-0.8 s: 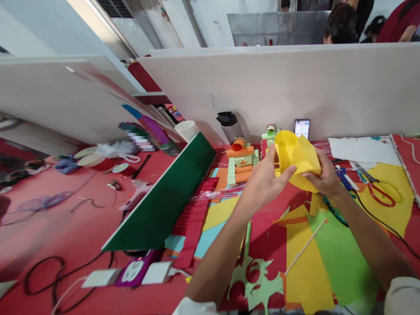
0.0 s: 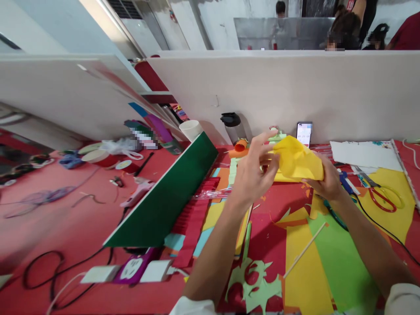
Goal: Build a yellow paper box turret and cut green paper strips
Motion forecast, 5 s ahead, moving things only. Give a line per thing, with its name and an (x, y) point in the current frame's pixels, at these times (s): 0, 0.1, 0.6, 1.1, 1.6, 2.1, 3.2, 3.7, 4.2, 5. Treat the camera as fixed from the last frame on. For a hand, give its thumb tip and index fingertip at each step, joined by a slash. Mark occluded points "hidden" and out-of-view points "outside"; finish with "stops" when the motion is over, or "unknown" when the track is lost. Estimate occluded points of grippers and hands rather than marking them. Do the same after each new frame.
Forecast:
folded yellow paper box: (297, 161) (299, 162) (296, 184) (292, 188) (294, 185) (294, 174) (302, 162) (306, 162) (300, 168) (303, 164)
left hand: (280, 157)/(281, 142) (279, 167)/(280, 150) (273, 193)/(273, 180) (276, 207)/(265, 206) (286, 197)/(268, 199) (279, 176)/(264, 181) (289, 163)/(282, 144) (297, 167)/(293, 170) (297, 155)/(277, 164) (298, 162)/(285, 164)
right hand: (301, 182)/(307, 153) (303, 181)/(304, 153) (304, 198)/(293, 169) (303, 202)/(291, 171) (301, 197)/(291, 169) (301, 188)/(297, 160) (302, 185)/(311, 153) (306, 180)/(310, 154) (300, 185)/(301, 156) (302, 184)/(310, 152)

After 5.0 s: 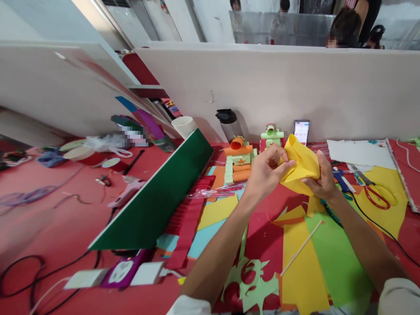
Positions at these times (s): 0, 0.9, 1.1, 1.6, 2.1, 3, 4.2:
folded yellow paper box: (301, 163) (300, 163) (298, 162) (297, 175) (295, 176) (290, 179) (292, 175)
left hand: (297, 160)/(283, 163) (295, 165)/(288, 139) (287, 158)/(287, 148) (271, 166)/(273, 164) (271, 179)/(275, 170) (267, 187)/(277, 193) (271, 179)/(275, 178)
right hand: (300, 182)/(308, 150) (300, 180)/(303, 150) (298, 180)/(305, 146) (298, 187)/(294, 152) (301, 187)/(296, 153) (297, 192)/(287, 160) (299, 187)/(293, 156)

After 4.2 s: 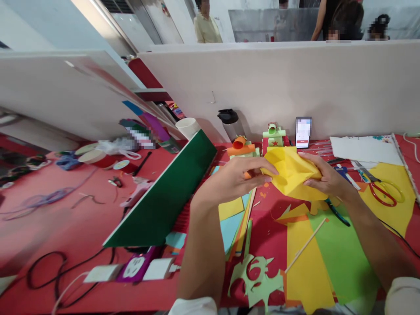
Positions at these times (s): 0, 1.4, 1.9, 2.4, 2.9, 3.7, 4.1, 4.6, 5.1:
folded yellow paper box: (293, 173) (295, 170) (300, 167) (300, 167) (301, 167) (302, 173) (301, 167) (302, 173) (306, 158)
left hand: (273, 178)/(277, 177) (279, 185)/(285, 185) (274, 173)/(282, 179) (281, 181)/(286, 186) (279, 176)/(286, 182) (295, 165)/(287, 160) (279, 174)/(273, 165) (298, 170)/(286, 159) (299, 159)/(284, 139)
right hand: (302, 185)/(295, 154) (304, 179)/(299, 149) (308, 175)/(302, 145) (308, 176)/(303, 144) (307, 175)/(302, 143) (304, 182)/(298, 147) (308, 178)/(304, 142) (304, 183)/(299, 149) (306, 172)/(318, 137)

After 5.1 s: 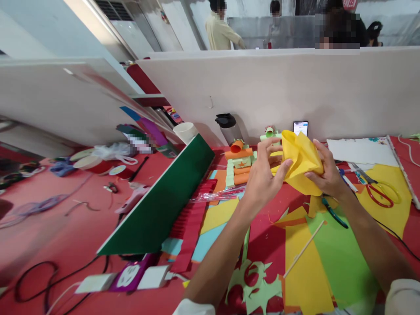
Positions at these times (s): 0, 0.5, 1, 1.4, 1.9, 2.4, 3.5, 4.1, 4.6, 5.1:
folded yellow paper box: (302, 161) (294, 161) (295, 159) (294, 158) (296, 157) (292, 163) (294, 173) (299, 192) (305, 187) (300, 179)
left hand: (295, 162)/(281, 143) (278, 156)/(270, 168) (279, 166)/(276, 162) (279, 168)/(281, 156) (280, 164)/(281, 152) (277, 170)/(279, 162) (300, 166)/(277, 157) (281, 174)/(293, 173) (291, 177)/(301, 177) (296, 168)/(295, 158)
right hand: (302, 175)/(314, 140) (297, 181)/(306, 159) (295, 181)/(309, 161) (295, 180)/(307, 160) (296, 178)/(308, 159) (294, 182)/(302, 165) (300, 188)/(305, 148) (303, 190)/(291, 156) (307, 187)/(297, 154) (305, 186)/(300, 170)

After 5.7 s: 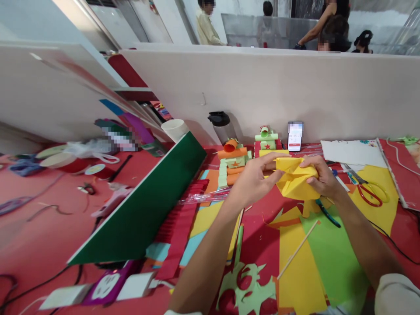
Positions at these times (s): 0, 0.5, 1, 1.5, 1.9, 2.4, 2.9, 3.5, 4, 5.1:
folded yellow paper box: (297, 179) (298, 185) (296, 187) (298, 185) (295, 186) (292, 195) (291, 190) (297, 183) (299, 184) (307, 173)
left hand: (288, 169)/(294, 159) (272, 172)/(296, 165) (265, 176)/(294, 165) (265, 174)/(291, 170) (276, 179)/(294, 175) (284, 177)/(287, 186) (282, 176)/(284, 176) (278, 172)/(290, 161) (278, 170)/(290, 176) (291, 176)/(321, 165)
right hand: (306, 182)/(299, 166) (305, 186)/(298, 165) (308, 189)/(295, 168) (310, 185)/(297, 176) (306, 191)/(295, 181) (295, 202)/(283, 192) (297, 196)/(285, 185) (312, 182)/(299, 174) (316, 180)/(301, 173) (315, 175)/(313, 150)

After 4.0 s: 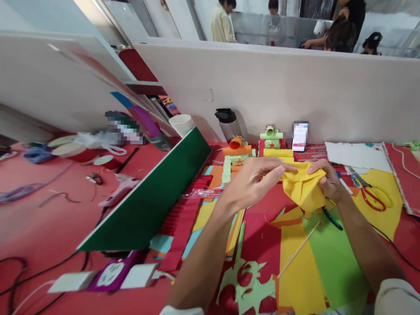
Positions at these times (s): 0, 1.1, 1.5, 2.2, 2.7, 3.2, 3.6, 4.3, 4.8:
folded yellow paper box: (304, 185) (312, 174) (302, 183) (300, 184) (303, 173) (302, 172) (298, 183) (298, 188) (295, 189)
left hand: (284, 169)/(295, 176) (296, 176)/(328, 166) (296, 166)/(306, 158) (299, 171)/(306, 165) (300, 181)/(299, 156) (298, 177)/(303, 171) (295, 162)/(298, 160) (295, 167)/(300, 163) (296, 172)/(299, 166)
right hand: (321, 181)/(305, 174) (321, 176)/(318, 151) (309, 158)/(296, 152) (311, 165)/(297, 157) (313, 179)/(307, 164) (308, 180)/(303, 169) (305, 155)/(302, 163) (302, 156)/(302, 166) (311, 160)/(298, 166)

